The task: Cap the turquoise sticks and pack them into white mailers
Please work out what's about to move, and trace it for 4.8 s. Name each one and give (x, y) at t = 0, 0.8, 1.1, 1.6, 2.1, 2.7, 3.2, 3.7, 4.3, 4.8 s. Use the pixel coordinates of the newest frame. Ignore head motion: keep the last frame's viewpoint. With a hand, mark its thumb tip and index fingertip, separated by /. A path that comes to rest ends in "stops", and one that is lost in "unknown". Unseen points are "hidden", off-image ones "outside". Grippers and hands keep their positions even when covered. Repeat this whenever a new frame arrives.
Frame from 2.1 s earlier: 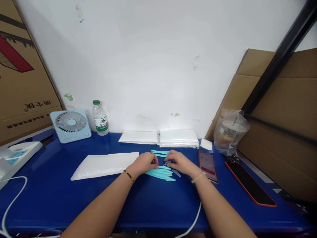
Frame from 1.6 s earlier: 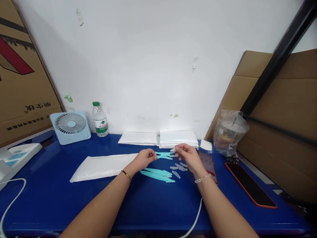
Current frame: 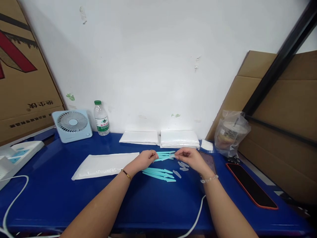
small clear plastic cap: (173, 156) (167, 160) (172, 156) (170, 156) hidden hidden hidden hidden hidden hidden
left hand: (160, 155)/(156, 161) (161, 156)/(157, 162) (159, 154)/(156, 160) (159, 155)/(159, 153) (157, 168)/(156, 168) (158, 164)/(157, 166) (157, 171)/(156, 169) (158, 170)/(156, 169) (162, 173)/(160, 169) (157, 168)/(157, 171)
right hand: (176, 156)/(175, 155) (172, 161)/(171, 159) (176, 158)/(176, 157) (171, 158)/(171, 156) (179, 174)/(178, 174) (172, 167)/(171, 169) (187, 168)/(184, 168) (179, 171)/(178, 172) (183, 161)/(182, 163) (178, 171)/(178, 171)

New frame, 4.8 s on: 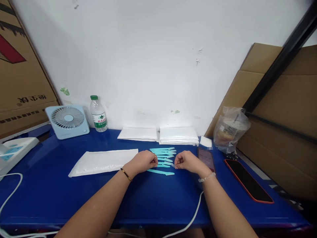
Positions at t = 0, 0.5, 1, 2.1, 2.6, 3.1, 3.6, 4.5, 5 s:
white bubble mailer: (104, 162) (104, 162) (104, 162) (104, 162) (104, 162) (104, 162) (104, 162) (128, 148) (151, 167)
bunch of turquoise sticks: (164, 157) (164, 157) (164, 157) (165, 158) (168, 179) outside hidden hidden hidden
left hand: (155, 165)/(156, 167) (160, 165)/(160, 162) (156, 169)/(157, 171) (164, 169)/(162, 153) (162, 170)/(163, 166) (175, 173)/(169, 181) outside (123, 133)/(130, 135) (147, 156)/(153, 157)
right hand: (177, 167)/(177, 167) (176, 160)/(174, 161) (181, 167)/(181, 167) (170, 170)/(168, 152) (170, 172)/(167, 166) (155, 171)/(157, 170) outside (199, 165)/(191, 175) outside

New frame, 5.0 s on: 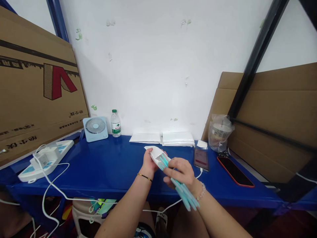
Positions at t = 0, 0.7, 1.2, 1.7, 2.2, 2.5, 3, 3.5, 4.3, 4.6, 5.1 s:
white bubble mailer: (157, 156) (165, 149) (162, 148) (159, 143) (176, 134) stops
white bubble mailer: (146, 138) (146, 138) (146, 138) (146, 138) (146, 138) (145, 136) (155, 137) (164, 138) (162, 133) (147, 135) (156, 130)
bunch of turquoise sticks: (177, 182) (171, 140) hidden hidden hidden hidden hidden hidden hidden hidden hidden
bunch of turquoise sticks: hidden hidden hidden hidden hidden hidden hidden hidden (170, 153) (165, 154) (163, 159)
left hand: (154, 148)/(158, 149) (162, 146)/(164, 141) (156, 145)/(161, 142) (149, 140)/(157, 139) (144, 141)/(143, 145) (143, 141)/(144, 144) (145, 133)/(147, 130) (162, 126)/(162, 124) (162, 118)/(156, 115) (145, 119)/(141, 117) (159, 117)/(155, 113)
right hand: (165, 179)/(163, 175) (163, 147)/(162, 142) (170, 149)/(170, 149) (170, 143)/(169, 142) (181, 131)/(183, 127) (156, 139)/(155, 138) (170, 138)/(168, 136) (166, 149)/(166, 148) (170, 145)/(170, 151) (174, 147)/(175, 154) (166, 149)/(166, 148)

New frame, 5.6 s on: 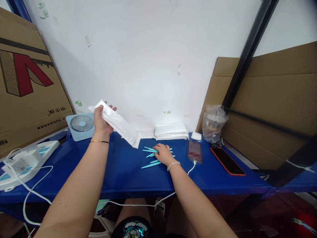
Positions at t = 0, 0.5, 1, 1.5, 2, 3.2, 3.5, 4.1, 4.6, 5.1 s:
white bubble mailer: (118, 124) (128, 136) (132, 136) (121, 136) (111, 147) stops
turquoise stick: hidden hidden hidden hidden hidden (158, 139) (154, 139) (153, 141) (156, 147) (156, 147)
small clear plastic cap: hidden hidden hidden hidden hidden (161, 139) (164, 138) (163, 140) (161, 146) (161, 146)
left hand: (102, 106)/(106, 104) (108, 123)/(112, 120) (115, 127)/(121, 124) (100, 129)/(104, 126) unknown
right hand: (156, 152)/(152, 149) (150, 151)/(150, 144) (147, 152)/(149, 151) (155, 149)/(156, 149) (162, 154)/(162, 154) (163, 137)/(163, 139) (166, 137)/(165, 137) (164, 141)/(164, 141) (164, 153)/(164, 152) (167, 148)/(168, 149)

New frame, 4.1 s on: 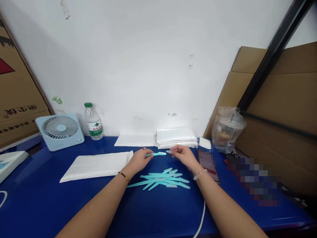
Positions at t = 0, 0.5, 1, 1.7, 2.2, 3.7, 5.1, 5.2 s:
turquoise stick: (157, 154) (161, 163) (161, 163) (161, 163) hidden hidden hidden hidden
small clear plastic cap: (169, 151) (166, 160) (166, 160) (166, 160) (166, 160) hidden hidden hidden
left hand: (153, 155)/(154, 155) (159, 167)/(160, 164) (158, 164)/(156, 166) (157, 164)/(155, 165) (161, 170)/(158, 172) (145, 171)/(145, 169) (157, 167)/(157, 162) (158, 167)/(158, 162)
right hand: (170, 153)/(170, 152) (170, 170)/(170, 168) (174, 163)/(175, 163) (174, 165)/(175, 164) (173, 171)/(175, 168) (164, 164)/(164, 164) (183, 182)/(183, 178) (186, 185)/(184, 183)

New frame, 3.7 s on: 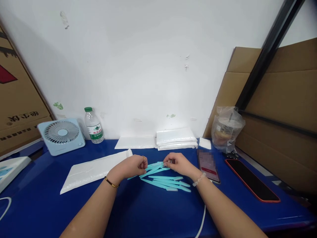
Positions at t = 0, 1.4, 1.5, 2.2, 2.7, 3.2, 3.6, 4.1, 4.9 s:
turquoise stick: hidden hidden hidden hidden hidden hidden (164, 160) (158, 152) (167, 149)
left hand: (145, 173)/(145, 171) (157, 169)/(157, 164) (158, 168)/(158, 164) (161, 171)/(160, 165) (158, 168)/(157, 169) (163, 179)/(161, 180) (160, 161)/(159, 165) (153, 154)/(154, 153) (161, 165)/(161, 153)
right hand: (164, 166)/(164, 165) (184, 183)/(183, 179) (186, 187)/(185, 184) (181, 184)/(180, 178) (177, 169)/(177, 170) (173, 170)/(171, 169) (176, 157)/(172, 156) (175, 148)/(175, 151) (175, 148)/(175, 150)

